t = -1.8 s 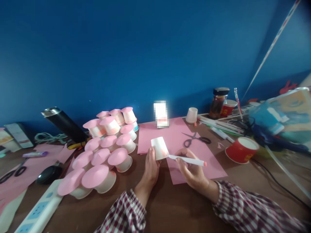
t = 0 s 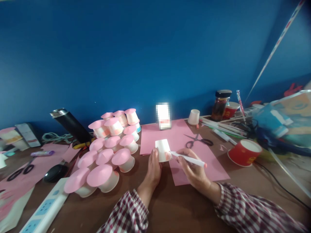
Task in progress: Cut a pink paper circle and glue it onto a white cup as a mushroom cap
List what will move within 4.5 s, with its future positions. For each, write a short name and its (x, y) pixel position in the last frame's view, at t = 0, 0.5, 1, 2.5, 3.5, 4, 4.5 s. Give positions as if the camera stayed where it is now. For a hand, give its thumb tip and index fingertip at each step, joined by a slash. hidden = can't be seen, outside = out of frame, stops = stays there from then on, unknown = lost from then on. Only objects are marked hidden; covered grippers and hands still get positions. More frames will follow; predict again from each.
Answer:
right hand: (179, 157)/(178, 155) (179, 158)/(177, 156) (179, 159)/(177, 156) (180, 159)/(177, 156) (180, 158)/(177, 152) (179, 156)/(177, 147) (179, 156)/(177, 148)

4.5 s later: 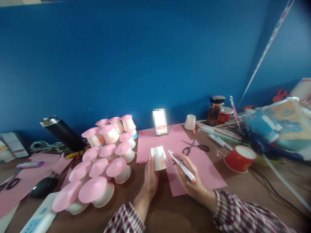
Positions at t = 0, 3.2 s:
right hand: (176, 166)/(174, 157) (176, 166)/(174, 167)

